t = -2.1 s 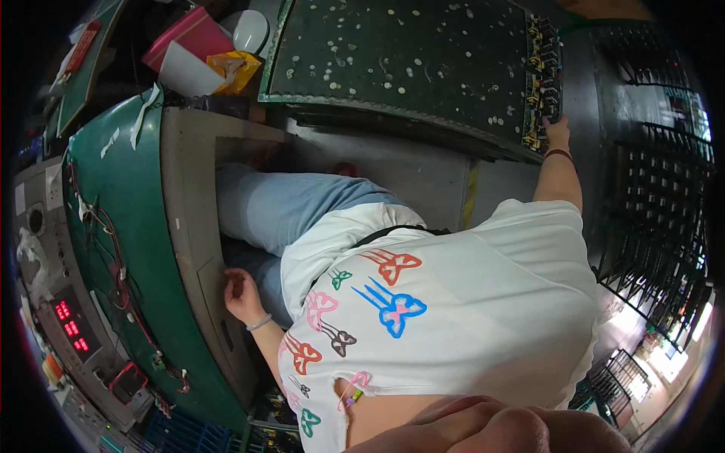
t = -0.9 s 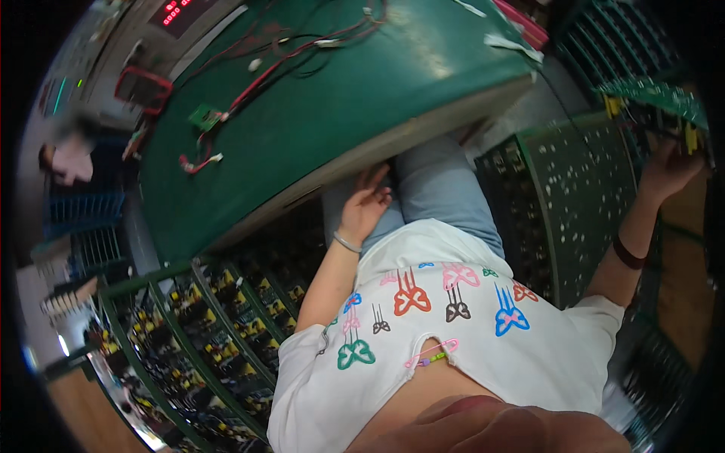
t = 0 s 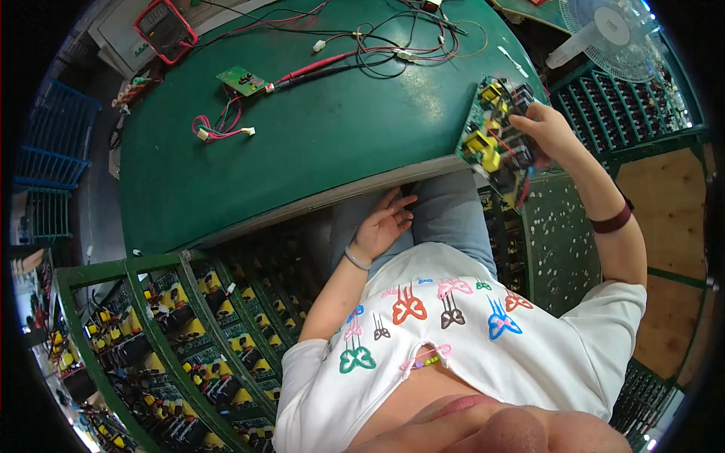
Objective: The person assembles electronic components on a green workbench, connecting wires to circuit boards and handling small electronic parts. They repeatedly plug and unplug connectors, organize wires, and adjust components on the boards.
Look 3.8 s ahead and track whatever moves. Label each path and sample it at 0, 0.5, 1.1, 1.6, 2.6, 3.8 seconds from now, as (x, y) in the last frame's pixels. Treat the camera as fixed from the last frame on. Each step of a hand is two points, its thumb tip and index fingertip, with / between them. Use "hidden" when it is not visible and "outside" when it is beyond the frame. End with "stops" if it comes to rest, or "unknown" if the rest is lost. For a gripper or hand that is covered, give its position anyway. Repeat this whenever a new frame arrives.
large green and yellow circuit board: (498, 138) (422, 116) (447, 109) stops
large green and yellow circuit board: (600, 325) (600, 325) (600, 325) (584, 336) (581, 328) (594, 272)
left hand: (388, 210)/(400, 187) (379, 211)/(390, 188) (372, 195)/(378, 179) (331, 177)/(334, 154) (319, 170)/(322, 145) (457, 215)/(470, 204)
right hand: (511, 116)/(525, 126) (454, 81)/(463, 97) (601, 270)/(597, 270) (561, 346)/(562, 351) (578, 330)/(583, 337) (599, 274)/(595, 277)

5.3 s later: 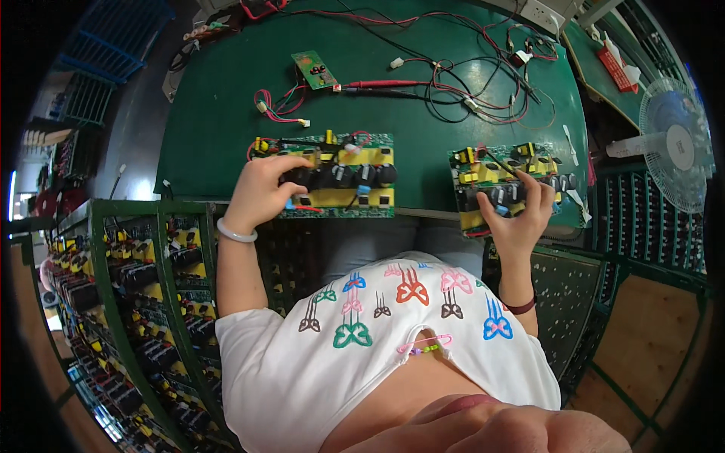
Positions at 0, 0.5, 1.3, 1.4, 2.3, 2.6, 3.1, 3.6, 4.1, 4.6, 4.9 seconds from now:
large green and yellow circuit board: (323, 176) (301, 148) (343, 130) (403, 111) stops
large green and yellow circuit board: (507, 187) (461, 169) (444, 162) stops
small green board with pink wires: (314, 70) (314, 70) (314, 70) (314, 70) (338, 45) (329, 41) stops
white connector with red and black lead: (397, 63) (397, 63) (397, 63) (397, 63) (397, 63) (397, 63) (397, 63) (404, 45) (399, 47) (449, 56) (462, 65)
left hand: (302, 190)/(307, 165) (266, 164)/(272, 142) (285, 130)/(288, 115) (307, 109)/(309, 82) (350, 45)/(338, 20) (414, 132)/(424, 122) (381, 74)/(357, 55) (408, 55)/(414, 39) (423, 39)/(423, 43) (474, 47)/(476, 49) (490, 56)/(489, 60)
right hand: (484, 195)/(520, 174) (420, 171)/(463, 155) (513, 129)/(515, 111) (502, 123)/(505, 104) (491, 91)/(492, 74) (470, 130)/(465, 117) (474, 102)/(472, 101) (475, 103)/(474, 99) (503, 90)/(492, 79) (504, 82)/(494, 76) (498, 87)/(506, 86)

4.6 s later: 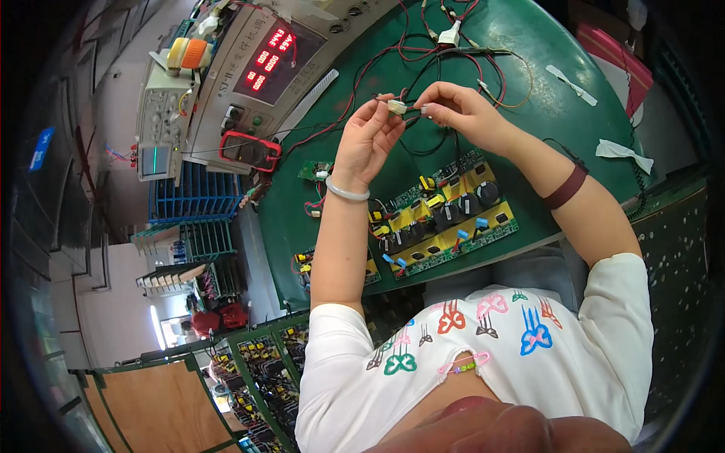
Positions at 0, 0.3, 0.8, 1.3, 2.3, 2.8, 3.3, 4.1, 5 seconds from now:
small green board with pink wires: (314, 171) (314, 171) (314, 171) (314, 171) (320, 165) (318, 170) (328, 180) (333, 183) (350, 160)
white connector with red and black lead: (395, 106) (408, 108) (417, 110) (422, 104) (445, 85) (440, 89) (434, 90) (426, 97) (366, 182)
left hand: (378, 105)/(388, 97) (392, 102)/(401, 100) (401, 106)/(405, 109) (412, 113)/(418, 104) (295, 143)/(296, 136) (380, 167)/(383, 157) (415, 200)/(413, 194) (423, 198)/(422, 197) (346, 176)/(337, 171)
right hand: (427, 109)/(420, 108) (426, 120)/(433, 109) (427, 121)/(439, 110) (430, 109)/(442, 97) (452, 86)/(457, 78) (449, 90)/(454, 84) (448, 89)/(453, 84) (449, 90)/(452, 82) (455, 117)/(459, 103)

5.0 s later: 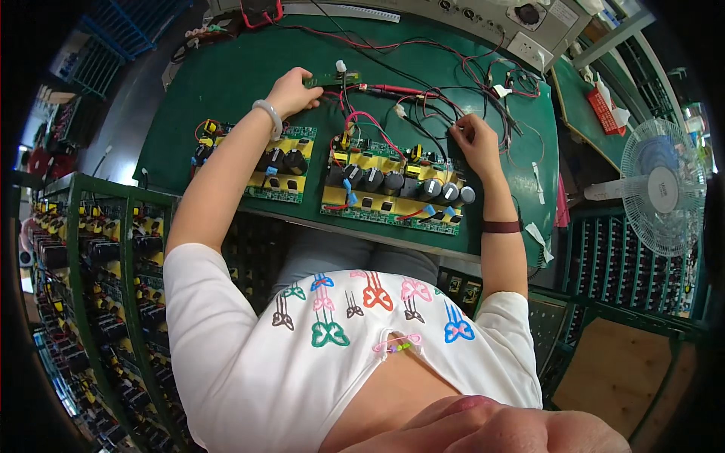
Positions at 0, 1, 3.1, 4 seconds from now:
small green board with pink wires: (331, 80) (356, 73) stops
black oscilloscope probe with yellow wire: (504, 117) (512, 86) (544, 141) (475, 233)
left hand: (319, 89)/(309, 78) (334, 217)/(337, 222) (455, 226)/(448, 124) (379, 232)/(387, 228)
right hand: (451, 130)/(461, 125) (504, 85)/(510, 79) (544, 113)/(517, 117) (454, 236)/(467, 228)

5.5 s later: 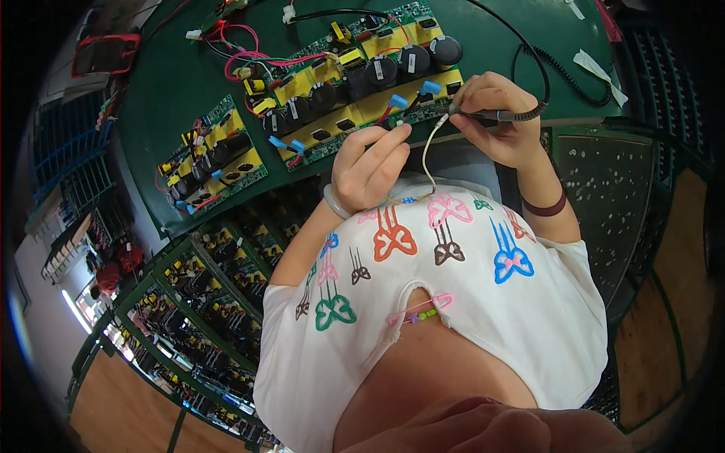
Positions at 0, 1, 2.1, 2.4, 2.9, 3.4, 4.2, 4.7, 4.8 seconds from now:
black oscilloscope probe with yellow wire: (489, 116) (486, 125) (513, 124) (509, 122) (516, 118) outside outside outside outside
left hand: (397, 147)/(404, 143) (400, 142)/(407, 136) (391, 134)/(404, 132) (392, 134)/(404, 133) (403, 138)/(410, 130) (402, 144)/(408, 134) (395, 147)/(407, 142) (412, 147)/(413, 138) (411, 146)/(413, 138)
right hand: (451, 118)/(467, 110) (458, 116)/(466, 112) (481, 109)/(492, 108) (480, 107)/(491, 105) (490, 101)/(500, 103) outside outside outside outside

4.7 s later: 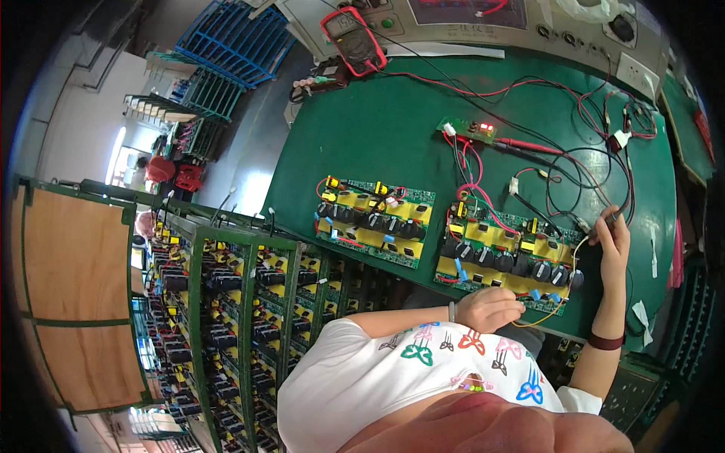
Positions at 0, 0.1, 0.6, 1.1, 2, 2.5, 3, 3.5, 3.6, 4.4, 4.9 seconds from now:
white connector with red and black lead: (513, 185) (513, 185) (513, 185) (513, 185) (513, 185) (513, 185) (513, 185) (513, 185) (515, 184) (533, 172) (532, 178)
black oscilloscope probe with yellow wire: (605, 223) (605, 222) (597, 218) (596, 220) (597, 224) (579, 230) (579, 230) hidden hidden hidden hidden
left hand: (509, 316)/(517, 312) (509, 316)/(517, 312) (503, 313)/(513, 314) (505, 313)/(513, 314) (515, 307)/(524, 307) (587, 328)/(609, 318) (517, 244)/(528, 233) (518, 227)/(523, 218) (517, 225)/(520, 219) (445, 177)/(454, 173) (440, 205)/(440, 201)
right hand: (601, 218)/(600, 219) (602, 217)/(600, 219) (589, 220)/(588, 219) (582, 220)/(584, 220) (591, 214)/(593, 210) (620, 150)/(627, 147) (610, 133)/(617, 122) (550, 185)/(549, 178) (531, 185)/(530, 175) (537, 156)/(525, 170) (536, 166)/(525, 175)

